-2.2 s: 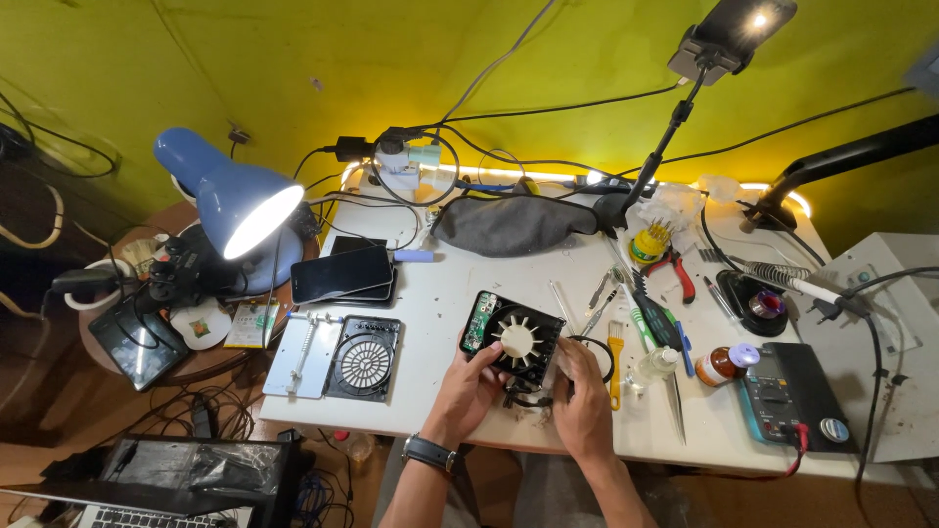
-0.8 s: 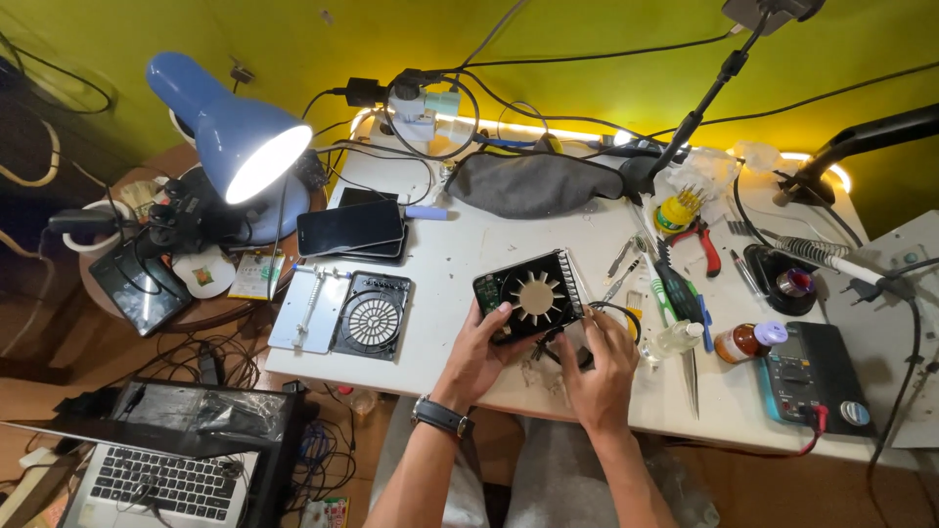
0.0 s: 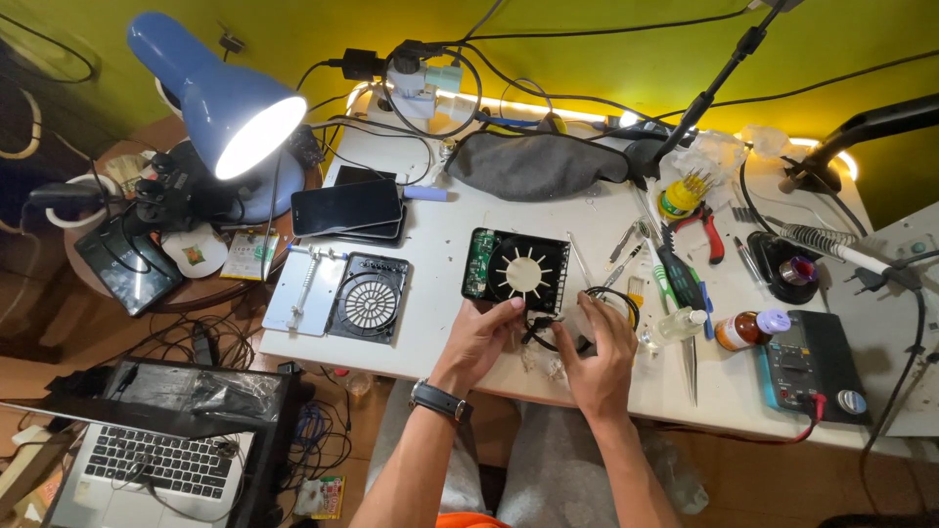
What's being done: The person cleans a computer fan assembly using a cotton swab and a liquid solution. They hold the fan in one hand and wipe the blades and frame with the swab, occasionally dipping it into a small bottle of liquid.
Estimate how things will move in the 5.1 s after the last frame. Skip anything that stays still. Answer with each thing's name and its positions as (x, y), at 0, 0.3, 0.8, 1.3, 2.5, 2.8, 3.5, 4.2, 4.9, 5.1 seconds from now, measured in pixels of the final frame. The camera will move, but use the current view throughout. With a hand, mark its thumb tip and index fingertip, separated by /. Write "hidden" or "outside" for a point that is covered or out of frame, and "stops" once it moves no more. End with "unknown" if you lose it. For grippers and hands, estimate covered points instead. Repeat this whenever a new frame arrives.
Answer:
black fan assembly with white blades: (519, 273) (509, 261) (519, 261) (519, 258) (512, 255) (512, 260) (527, 264) (515, 256) stops
crumpled white tissue: (578, 323) (588, 322) (581, 308) (531, 304) (571, 298) (534, 299) (537, 307) (578, 285) (528, 298) (530, 296)
left hand: (523, 309)/(513, 287) (482, 279)/(474, 261) (504, 292)/(480, 258) (502, 287)/(487, 257) (484, 276)/(487, 261) (491, 276)/(490, 257) (503, 285)/(497, 260) (491, 283)/(487, 263) (492, 279)/(494, 260) (491, 277)/(493, 257)
right hand: (553, 325)/(581, 299) (597, 323)/(607, 294) (586, 304)/(596, 302) (542, 310)/(532, 291) (593, 303)/(585, 291) (532, 300)/(533, 286) (542, 308)/(534, 309) (579, 287)/(580, 281) (535, 303)/(529, 302) (532, 302)/(529, 301)

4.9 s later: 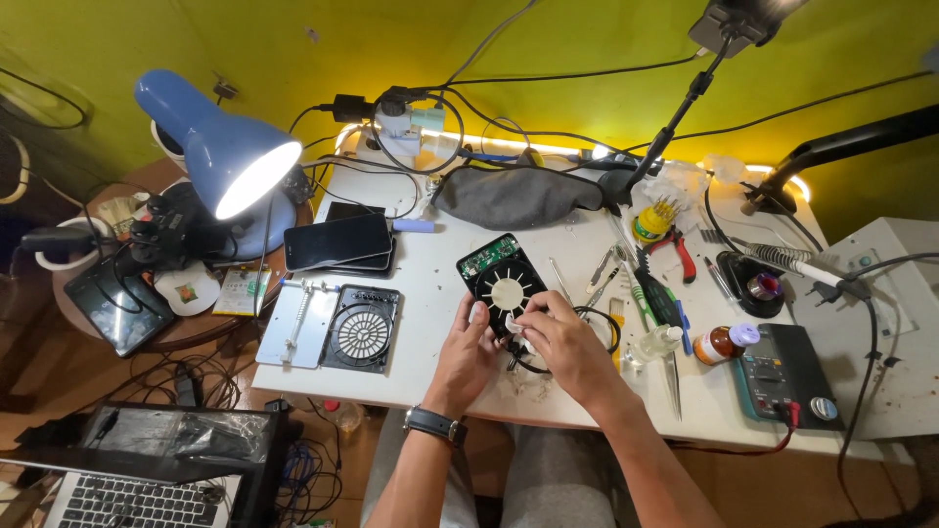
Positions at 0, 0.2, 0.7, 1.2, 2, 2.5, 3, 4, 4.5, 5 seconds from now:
black fan assembly with white blades: (503, 286) (502, 285) (496, 282) (486, 280) (487, 278) (482, 279) (475, 278) (470, 276) (467, 260) (468, 215)
crumpled white tissue: (516, 321) (518, 319) (582, 306) (579, 307) (548, 260) (545, 277) stops
coiled black cable: (540, 359) (540, 359) (540, 359) (540, 359) (540, 359) (540, 359) (540, 359) (540, 359) (536, 335) (546, 315)
dirty tissue wad: hidden hidden (542, 321) (542, 321) (542, 321) (542, 321) (542, 321) (539, 318) (577, 323) (522, 346)
left hand: (481, 305)/(482, 287) (481, 303)/(481, 284) (472, 306)/(471, 289) (460, 301)/(464, 287) (458, 301)/(464, 287) (454, 298)/(464, 283) (456, 301)/(468, 290) (446, 299)/(456, 282) (443, 283)/(469, 259) (444, 243)/(466, 218)
right hand: (523, 326)/(517, 325) (520, 325)/(517, 324) (588, 299)/(585, 293) (582, 300)/(582, 293) (557, 263)/(549, 235) (546, 344)/(558, 322) (522, 401)/(530, 371) (531, 329)/(546, 308) (576, 329)/(575, 314) (513, 368)/(507, 342)

